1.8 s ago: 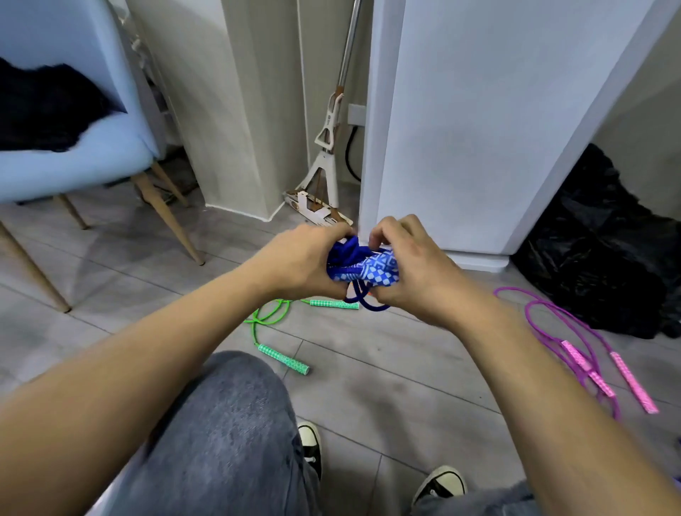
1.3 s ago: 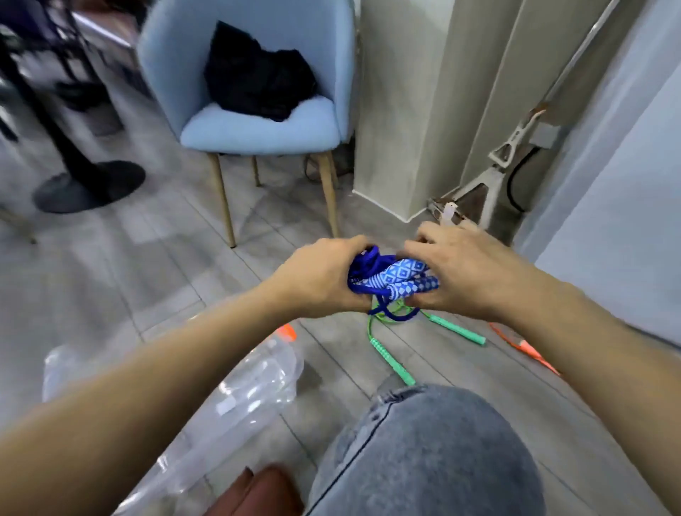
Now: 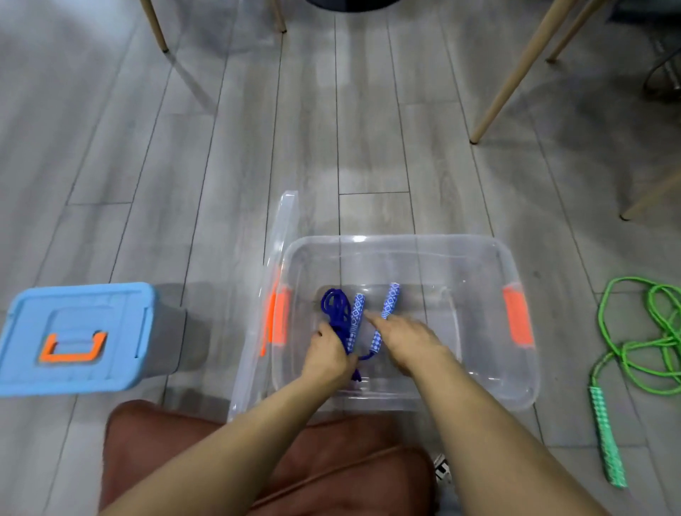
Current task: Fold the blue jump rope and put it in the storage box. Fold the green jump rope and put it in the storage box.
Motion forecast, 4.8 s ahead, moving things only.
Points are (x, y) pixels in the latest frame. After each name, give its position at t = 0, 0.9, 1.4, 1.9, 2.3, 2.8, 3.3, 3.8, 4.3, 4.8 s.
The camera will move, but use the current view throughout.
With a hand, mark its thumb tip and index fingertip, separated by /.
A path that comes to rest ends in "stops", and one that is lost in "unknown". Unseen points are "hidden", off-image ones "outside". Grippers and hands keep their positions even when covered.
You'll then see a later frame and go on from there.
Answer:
blue jump rope: (351, 321) (367, 314) (336, 312) (316, 309) stops
green jump rope: (641, 346) (641, 346) (641, 346) (641, 346) (641, 346) (641, 346) (641, 346) (641, 346) (653, 342) (662, 368)
left hand: (351, 356)/(332, 334) (414, 358)/(428, 335) (376, 349)/(367, 333) (341, 354)/(345, 317) (352, 342)/(351, 315) (467, 316)/(469, 283) (680, 412)/outside (657, 448)/(654, 426) (609, 398)/(611, 382) (653, 464)/(668, 473)
right hand: (398, 338)/(367, 307) (513, 335)/(493, 302) (511, 337)/(492, 307) (500, 330)/(498, 316) (470, 330)/(453, 298) (536, 311)/(531, 269) outside outside (665, 458)/(672, 431) (680, 452)/(668, 431)

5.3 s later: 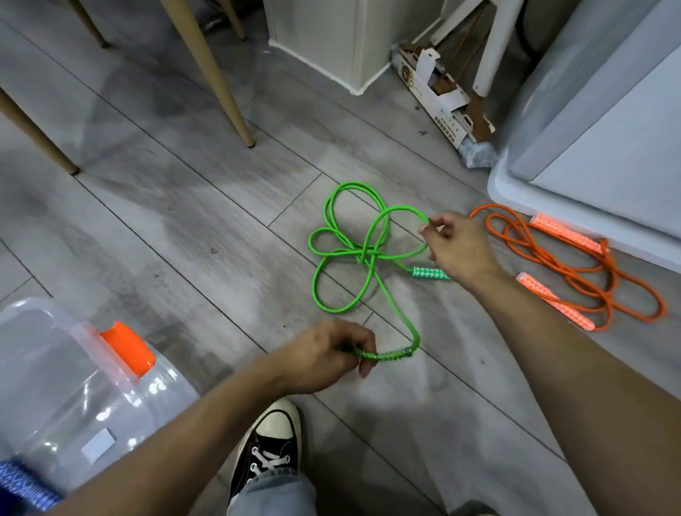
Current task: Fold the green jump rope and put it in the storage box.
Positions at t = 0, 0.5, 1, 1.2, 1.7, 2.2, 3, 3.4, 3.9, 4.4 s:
green jump rope: (365, 253) (423, 229) (466, 333) (585, 342) (541, 416) (591, 471) (562, 431) (547, 434) (520, 447) (505, 442)
right hand: (424, 235)/(423, 239) (447, 369)/(429, 381) unknown

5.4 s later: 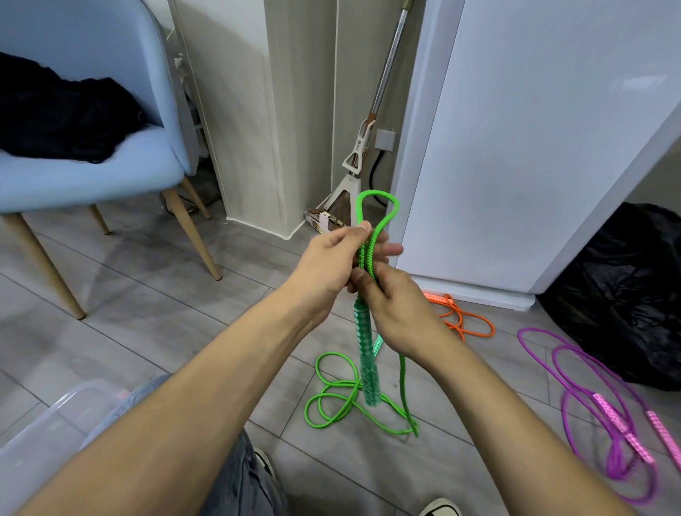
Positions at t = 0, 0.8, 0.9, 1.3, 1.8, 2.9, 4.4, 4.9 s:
green jump rope: (367, 330) (342, 283) (349, 282) (380, 305) (349, 295) (377, 313) (322, 260) (282, 250)
left hand: (371, 232)/(387, 246) (276, 192)/(291, 204) (280, 191)/(295, 204) (381, 241)/(388, 255) (335, 212)/(343, 233) (387, 249)/(399, 265) (299, 189)/(308, 195) (226, 174)/(235, 185)
right hand: (355, 268)/(346, 281) (445, 296)/(451, 325) (456, 297)/(455, 321) (411, 246)/(401, 256) (417, 259)/(416, 286) (403, 256)/(401, 283) (346, 373)/(341, 331) (438, 363)/(440, 358)

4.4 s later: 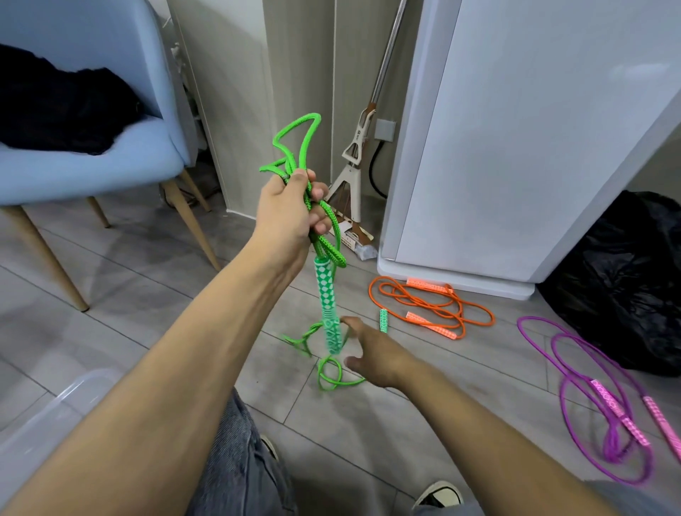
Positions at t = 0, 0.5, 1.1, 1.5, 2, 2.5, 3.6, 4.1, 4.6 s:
green jump rope: (325, 247) (284, 238) (337, 251) (330, 261) (340, 241) (337, 241) (404, 276) (347, 239) (296, 229)
left hand: (301, 176)/(310, 182) (228, 162)/(237, 173) (313, 188)/(322, 194) (320, 187)/(329, 197) (329, 193)/(345, 196) (324, 197)/(337, 206) (428, 251)/(427, 265) (359, 212)/(368, 229) (285, 185)/(293, 193)
right hand: (349, 360)/(343, 319) (439, 350)/(441, 345) (361, 349)/(363, 308) (354, 312)/(354, 322) (377, 279)/(370, 295) (374, 287)/(368, 308) (456, 219)/(453, 235) (437, 247)/(431, 261) (486, 292)/(496, 315)

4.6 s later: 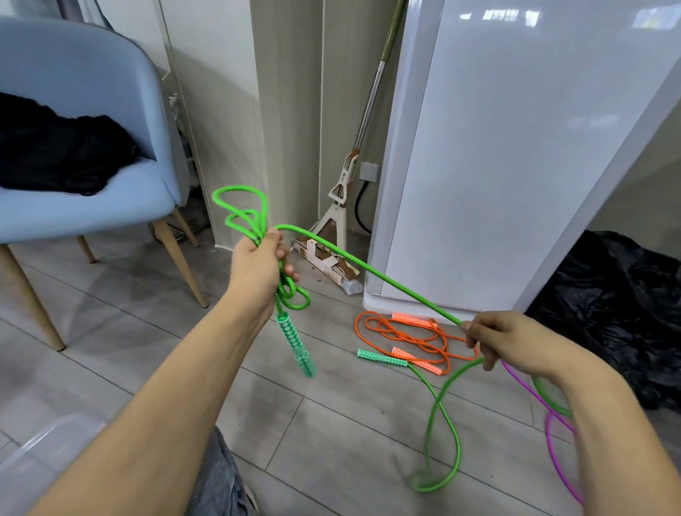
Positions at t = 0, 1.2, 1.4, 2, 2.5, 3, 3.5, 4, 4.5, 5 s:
green jump rope: (279, 271) (316, 274) (355, 285) (356, 308) (361, 323) (323, 288) (299, 267) (356, 308) (267, 270) (336, 300)
left hand: (269, 231)/(277, 239) (324, 252)/(336, 258) (359, 269)/(373, 281) (362, 294)/(370, 302) (373, 296)/(386, 301) (317, 255)/(326, 263) (308, 247)/(311, 257) (374, 297)/(373, 316) (271, 239)/(274, 249) (347, 280)/(355, 294)
right hand: (459, 330)/(469, 353) (429, 333)/(432, 346) (379, 295)/(361, 302) (411, 279)/(396, 288) (378, 289)/(377, 293) (364, 315)/(362, 323) (412, 311)/(412, 328) (383, 292)/(382, 308) (427, 312)/(434, 337) (370, 291)/(373, 319)

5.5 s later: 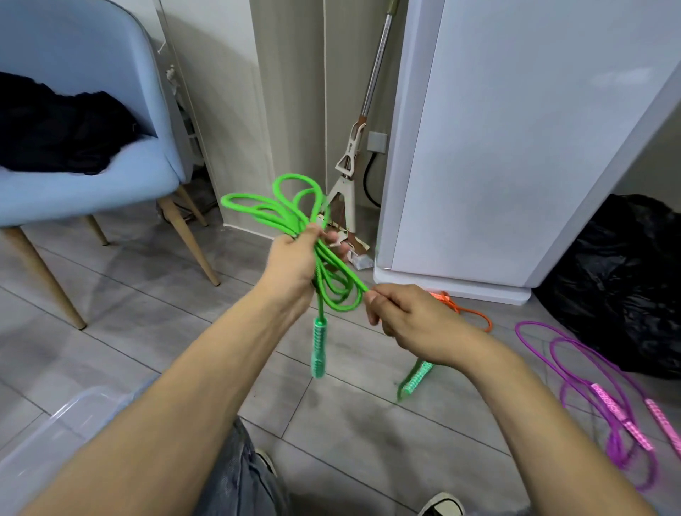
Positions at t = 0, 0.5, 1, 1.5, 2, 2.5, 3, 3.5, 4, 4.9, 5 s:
green jump rope: (317, 250) (281, 239) (373, 267) (312, 234) (322, 257) (347, 269) (329, 277) (335, 283) (334, 253) (487, 344) (447, 273)
left hand: (318, 224)/(329, 239) (295, 215)/(296, 225) (382, 268)/(379, 279) (317, 225)/(320, 241) (337, 240)/(340, 246) (371, 258)/(369, 276) (334, 263)/(343, 281) (340, 273)/(338, 285) (346, 244)/(345, 256) (472, 348)/(468, 343) (445, 287)/(438, 299)
right hand: (365, 292)/(375, 321) (427, 286)/(430, 311) (389, 270)/(392, 294) (427, 261)/(432, 285) (430, 247)/(423, 267) (362, 293)/(363, 314) (404, 280)/(410, 294) (427, 290)/(430, 298) (410, 288)/(404, 297) (450, 261)/(444, 264) (431, 281)/(437, 297)

